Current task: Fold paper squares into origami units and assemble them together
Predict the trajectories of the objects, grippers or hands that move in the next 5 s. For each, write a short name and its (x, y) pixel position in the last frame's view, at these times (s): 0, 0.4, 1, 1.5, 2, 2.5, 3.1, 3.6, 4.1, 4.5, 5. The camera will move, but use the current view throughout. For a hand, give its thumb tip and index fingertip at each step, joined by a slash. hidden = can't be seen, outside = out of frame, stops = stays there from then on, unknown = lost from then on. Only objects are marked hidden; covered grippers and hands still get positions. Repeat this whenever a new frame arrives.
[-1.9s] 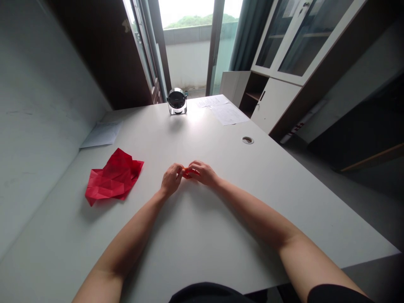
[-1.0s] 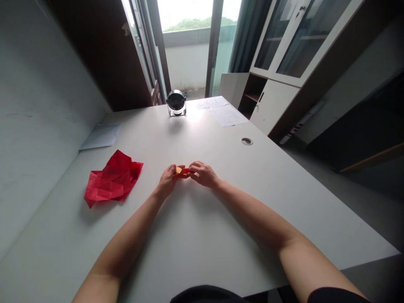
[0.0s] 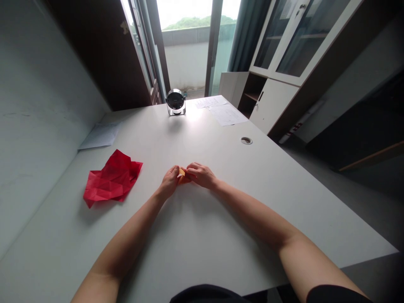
orange paper square: (183, 176) (183, 174) (188, 171) (186, 170) (188, 162) (185, 163) (182, 162) (186, 159) (184, 161) (179, 159) (177, 160)
left hand: (179, 166)/(184, 170) (172, 162)/(174, 169) (185, 170)/(179, 159) (183, 171)/(177, 161) (179, 167)/(178, 163) (172, 165)/(174, 164) (167, 163)/(170, 162) (183, 170)/(182, 164) (176, 164)/(178, 165) (170, 163)/(171, 163) (169, 163)/(170, 163)
right hand: (188, 174)/(186, 174) (192, 168)/(190, 169) (195, 165)/(194, 167) (196, 163)/(195, 164) (206, 154)/(206, 157) (198, 159)/(198, 157) (194, 163)/(191, 165) (196, 160)/(194, 162) (197, 161)/(193, 162) (196, 165)/(196, 160) (192, 171)/(189, 171)

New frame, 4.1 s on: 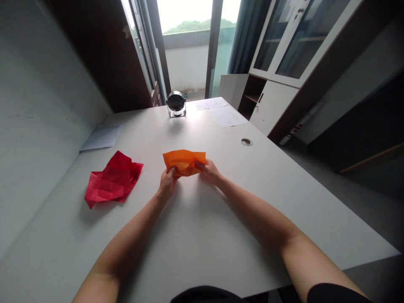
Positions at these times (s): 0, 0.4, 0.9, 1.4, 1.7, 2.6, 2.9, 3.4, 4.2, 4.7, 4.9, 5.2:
orange paper square: (184, 162) (179, 161) (177, 161) (172, 163) (177, 165) (185, 165) (187, 161) (184, 161) (187, 174) (171, 165) (121, 166) (110, 180)
left hand: (176, 165)/(178, 166) (170, 164)/(171, 164) (169, 164)/(171, 164) (165, 165)/(166, 165) (170, 165)/(173, 165) (162, 162)/(159, 165) (175, 167)/(173, 171) (176, 168)/(175, 170) (173, 166)/(172, 170) (156, 159)/(157, 161) (114, 160)/(114, 163) (92, 176)/(76, 173)
right hand: (197, 162)/(193, 163) (196, 166)/(196, 161) (192, 172)/(189, 172) (185, 184)/(185, 184) (192, 169)/(195, 167) (198, 160)/(200, 165) (200, 159)/(202, 163) (200, 158)/(201, 164) (197, 162)/(195, 164) (205, 155)/(204, 164) (202, 156)/(201, 164) (200, 157)/(200, 165)

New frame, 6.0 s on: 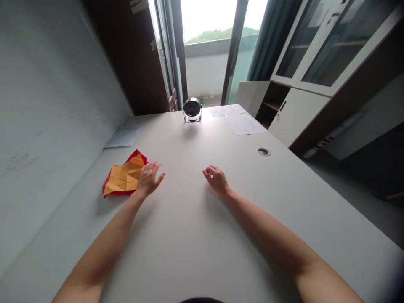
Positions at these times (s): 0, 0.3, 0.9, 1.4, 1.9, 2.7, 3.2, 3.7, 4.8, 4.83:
left hand: (164, 174)/(162, 165) (184, 181)/(183, 171) (186, 187)/(185, 172) (190, 191)/(189, 175) unknown
right hand: (204, 172)/(206, 177) (202, 177)/(201, 176) (196, 184)/(193, 174) (195, 189)/(193, 174) (194, 191)/(192, 176) (195, 190)/(192, 176) (195, 189)/(193, 176) (194, 192)/(193, 175) stops

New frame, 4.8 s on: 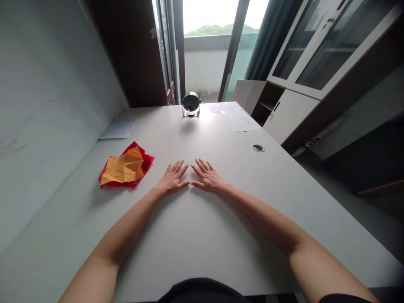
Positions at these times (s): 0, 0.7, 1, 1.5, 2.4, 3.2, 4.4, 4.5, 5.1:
orange paper square: (124, 167) (124, 167) (124, 167) (122, 166) (180, 167) (184, 163) (188, 167) (189, 167) (191, 169)
right hand: (192, 185)/(192, 165) (192, 184)/(192, 167) (193, 183)/(191, 167) (196, 180)/(193, 171) (209, 161)/(206, 157) (190, 165)/(185, 162) (192, 168)/(190, 160) (192, 169)/(191, 160) (196, 175)/(197, 159)

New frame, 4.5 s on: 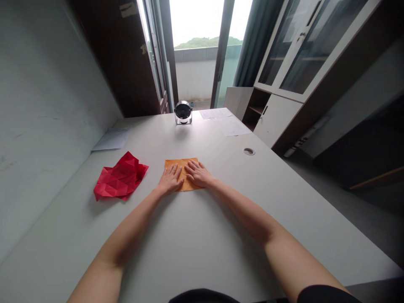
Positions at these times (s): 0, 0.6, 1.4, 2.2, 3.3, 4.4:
left hand: (183, 178)/(182, 167) (179, 180)/(177, 166) (173, 171)/(171, 172) (185, 186)/(187, 176) (182, 183)/(184, 176) (181, 184)/(190, 180)
right hand: (187, 175)/(185, 166) (192, 181)/(191, 166) (199, 167)/(200, 169) (194, 174)/(191, 169) (196, 173)/(190, 172) (195, 176)/(195, 175)

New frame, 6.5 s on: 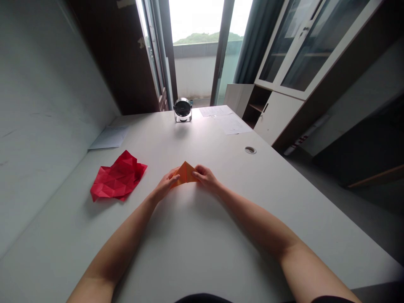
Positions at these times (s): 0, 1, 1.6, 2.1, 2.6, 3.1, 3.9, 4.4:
orange paper square: (186, 173) (182, 185) (182, 190) (182, 191) (179, 180) (179, 178) (181, 180) (188, 179)
left hand: (180, 175)/(184, 169) (180, 175)/(183, 177) (183, 179)/(182, 183) (185, 181)/(183, 184) (172, 170)/(173, 176) (171, 168)/(172, 172) (174, 170)/(175, 174) (175, 173)/(178, 177)
right hand: (193, 173)/(196, 175) (190, 177)/(192, 180) (189, 182)/(189, 184) (189, 182)/(190, 185) (195, 172)/(196, 177) (190, 176)/(190, 179) (187, 182)/(185, 182) unknown

